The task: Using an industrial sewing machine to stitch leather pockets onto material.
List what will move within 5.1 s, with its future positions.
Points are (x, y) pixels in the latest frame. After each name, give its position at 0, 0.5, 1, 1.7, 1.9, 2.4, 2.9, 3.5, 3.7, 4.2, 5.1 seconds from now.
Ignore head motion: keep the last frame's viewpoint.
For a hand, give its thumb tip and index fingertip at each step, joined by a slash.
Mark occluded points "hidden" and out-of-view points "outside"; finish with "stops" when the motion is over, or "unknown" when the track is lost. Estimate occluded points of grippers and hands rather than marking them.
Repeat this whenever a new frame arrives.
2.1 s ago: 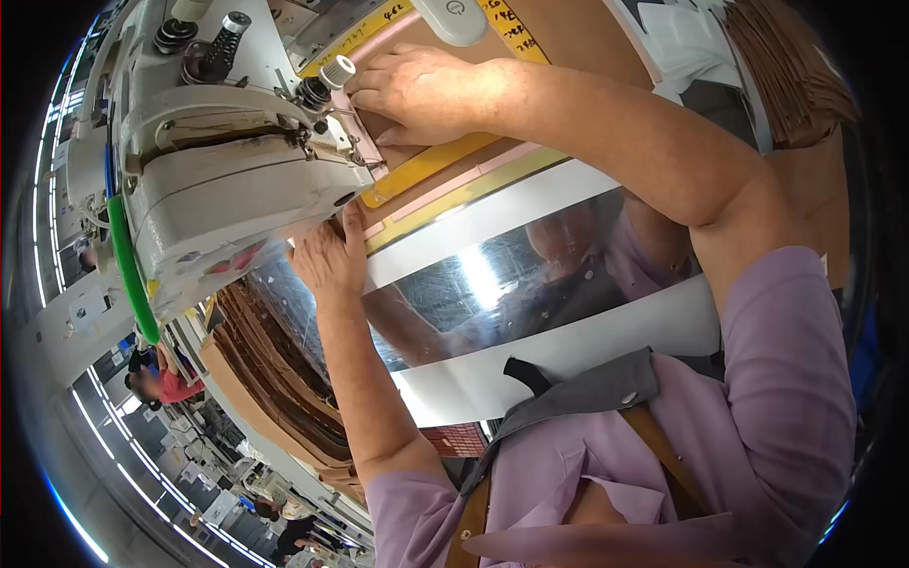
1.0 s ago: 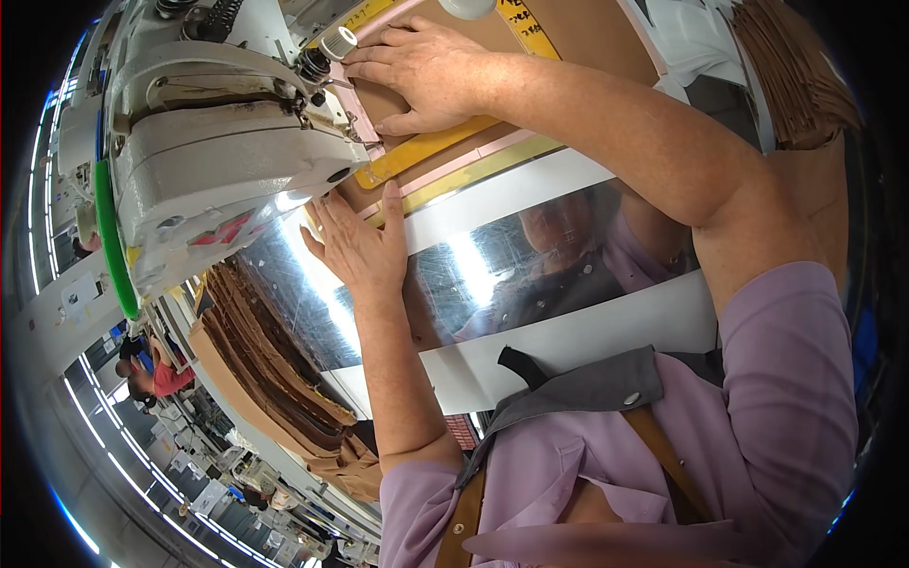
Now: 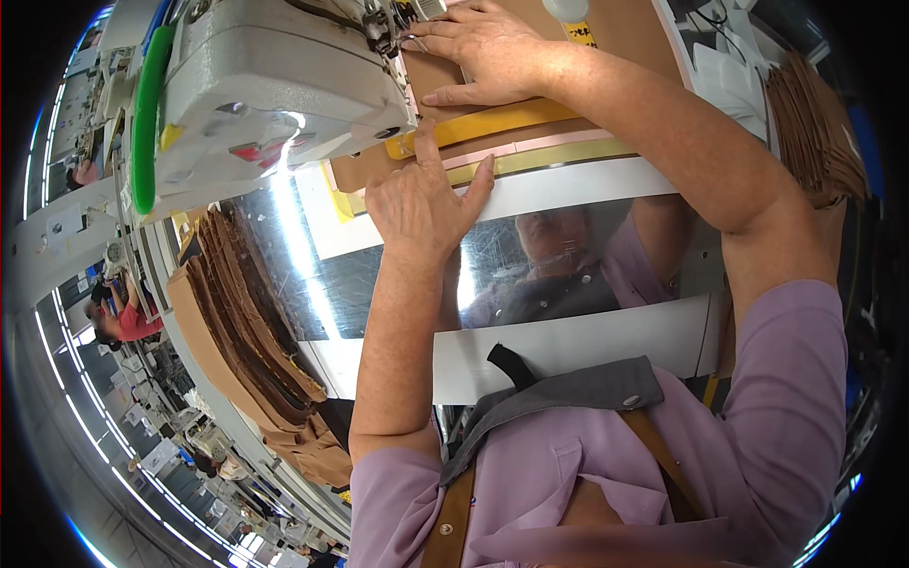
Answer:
left hand: (484, 163)/(422, 126) (496, 156)/(437, 111) (492, 152)/(439, 110) (493, 155)/(438, 119) (495, 155)/(436, 116) (427, 149)/(375, 122) (449, 169)/(397, 125) (503, 178)/(436, 110) (493, 176)/(436, 113) (490, 171)/(437, 104) (494, 199)/(440, 135)
right hand: (432, 92)/(407, 33) (437, 97)/(414, 35) (429, 92)/(417, 32) (429, 89)/(422, 32) (432, 94)/(426, 35) (435, 96)/(414, 30) (434, 101)/(407, 36) unknown

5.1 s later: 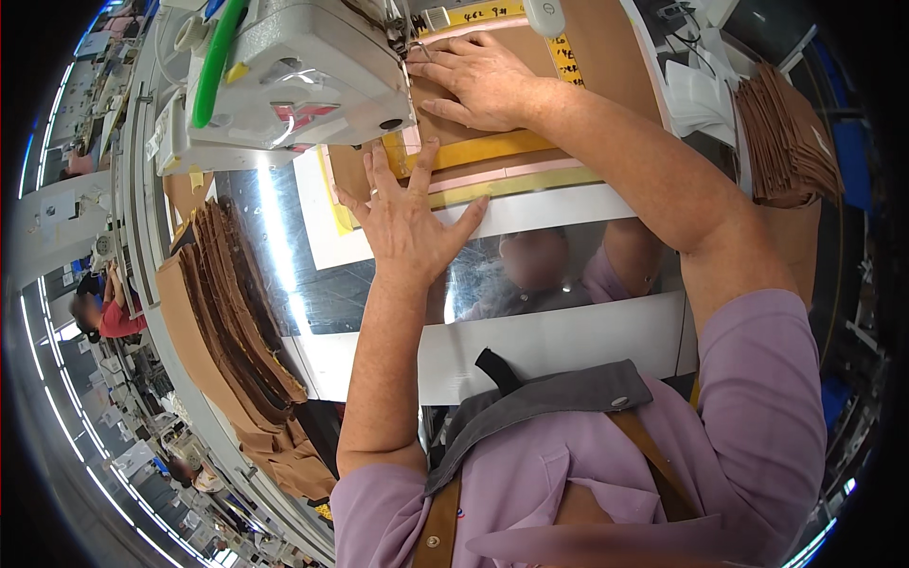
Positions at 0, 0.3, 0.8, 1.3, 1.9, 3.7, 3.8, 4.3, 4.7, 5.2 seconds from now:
brown panel with labelled pocket: (480, 102) (487, 121) (493, 146) (495, 170) (495, 169) (440, 167) (436, 167) (412, 172) (393, 189) (394, 189)
left hand: (479, 202)/(433, 141) (479, 219)/(434, 162) (495, 249)/(450, 188) (490, 248)/(462, 211) (492, 191)/(465, 133) (434, 188)/(397, 134) (433, 188)/(394, 133) (417, 193)/(380, 135) (425, 191)/(423, 141) (433, 187)/(430, 141)
right hand: (427, 104)/(413, 62) (436, 121)/(420, 77) (443, 156)/(427, 106) (450, 184)/(435, 131) (505, 178)/(507, 122) (482, 180)/(487, 120) (480, 181)/(484, 121) (449, 188)/(452, 129) (444, 205)/(436, 159) (465, 205)/(450, 172)

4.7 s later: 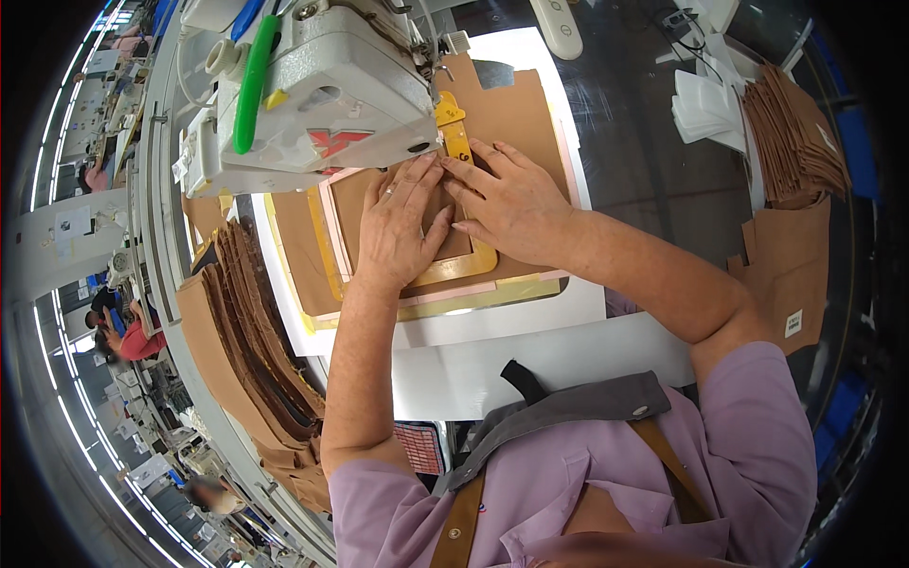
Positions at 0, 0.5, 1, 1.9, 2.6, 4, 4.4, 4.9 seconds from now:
brown panel with labelled pocket: (412, 210) (413, 211) (413, 217) (407, 219) (408, 218) (414, 215) (414, 210) (407, 191)
left hand: (444, 212)/(439, 163) (451, 207)/(446, 162) (455, 208)/(448, 161) (454, 198)/(446, 154) (441, 250)/(450, 236) (447, 202)/(444, 166) (446, 201)/(446, 164) (436, 194)/(436, 167)
right hand: (462, 224)/(453, 180) (483, 224)/(466, 192) (496, 129)/(514, 111) (486, 214)/(481, 198) (492, 257)/(471, 232) (479, 273)/(473, 255) (479, 267)/(471, 250) (473, 243)/(458, 225)

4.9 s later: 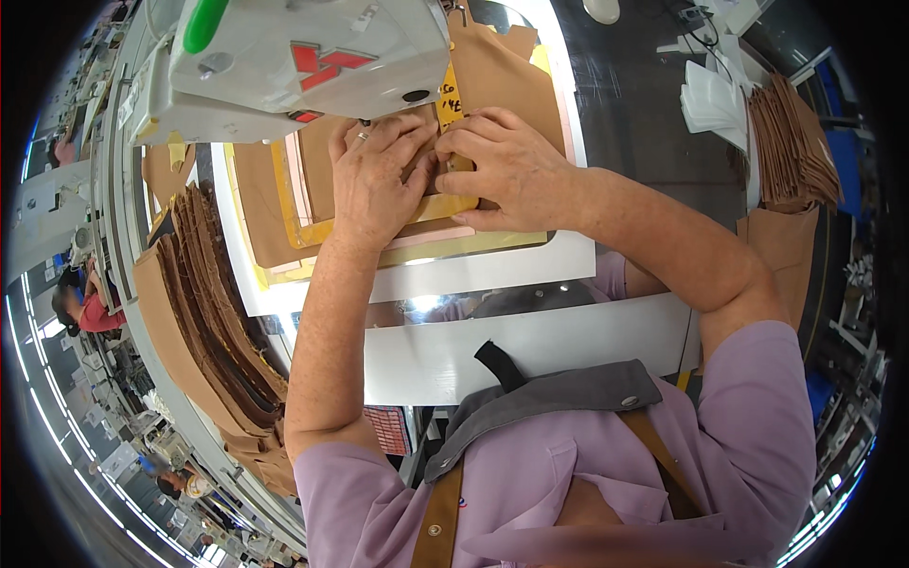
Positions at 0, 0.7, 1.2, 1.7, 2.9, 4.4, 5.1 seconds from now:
brown panel with labelled pocket: (395, 149) (382, 120) (396, 117) (464, 58) (476, 52) (508, 224) (508, 211)
left hand: (426, 155)/(429, 126) (432, 176)/(428, 137) (412, 153)/(403, 114) (386, 249)/(344, 218) (368, 233)/(329, 207) (411, 358)/(352, 329) (413, 322)/(424, 296)
right hand: (464, 211)/(450, 190) (464, 168)/(448, 131) (467, 124)/(456, 92) (465, 128)/(451, 94) (596, 88)/(619, 55) (635, 295)/(642, 296) (637, 255)/(627, 256)

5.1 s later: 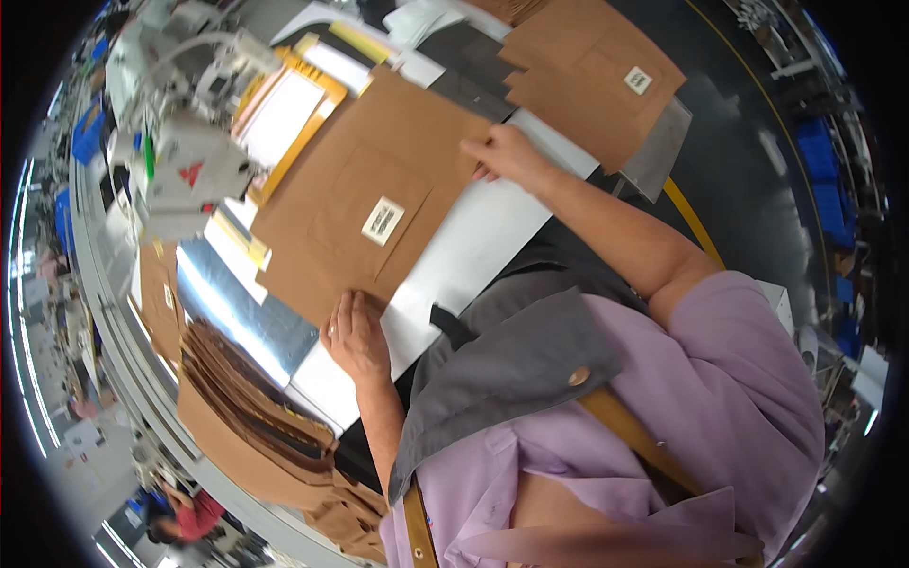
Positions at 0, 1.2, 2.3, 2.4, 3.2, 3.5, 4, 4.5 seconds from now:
brown panel with labelled pocket: (369, 196) (582, 82) (603, 76) stops
translucent white strip: hidden hidden (415, 5) (412, 6) (348, 140) (321, 188) (307, 178) (322, 160)
left hand: (369, 314)/(353, 284) (584, 175)/(598, 149) (377, 350)/(368, 345) (373, 347)/(364, 341) (332, 188)/(340, 184) (316, 200)/(321, 197) (315, 219)/(292, 206) (357, 211)/(308, 186)
right hand: (461, 143)/(467, 153) (676, 89)/(674, 88) (423, 21)/(428, 16) (425, 22)/(429, 18) (353, 171)/(353, 164) (322, 181)/(314, 168) (341, 142)/(344, 131) (364, 179)/(344, 138)

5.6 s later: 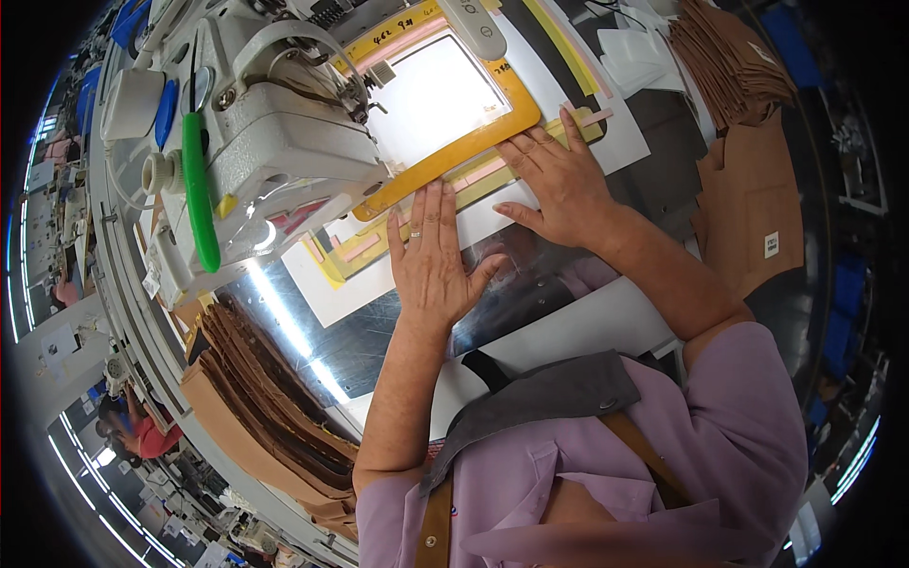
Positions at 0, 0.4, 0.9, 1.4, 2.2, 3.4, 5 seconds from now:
translucent white strip: (474, 170) (477, 173) (457, 181) (447, 186) (462, 178) (465, 168) hidden
plain brown panel: (246, 452) (246, 452) (246, 452) (246, 452) (246, 452) (246, 452) (398, 351)
left hand: (505, 249)/(450, 186) (533, 237)/(474, 176) (467, 213)/(391, 201) (446, 212)/(387, 207) (501, 232)/(433, 182) (498, 206)/(410, 171) (486, 367)/(487, 361)
right hand: (497, 207)/(501, 140) (499, 207)/(494, 145) (498, 206)/(496, 143) (498, 207)/(495, 143) (498, 209)/(497, 146) (506, 182)/(504, 121) (575, 217)/(519, 211)

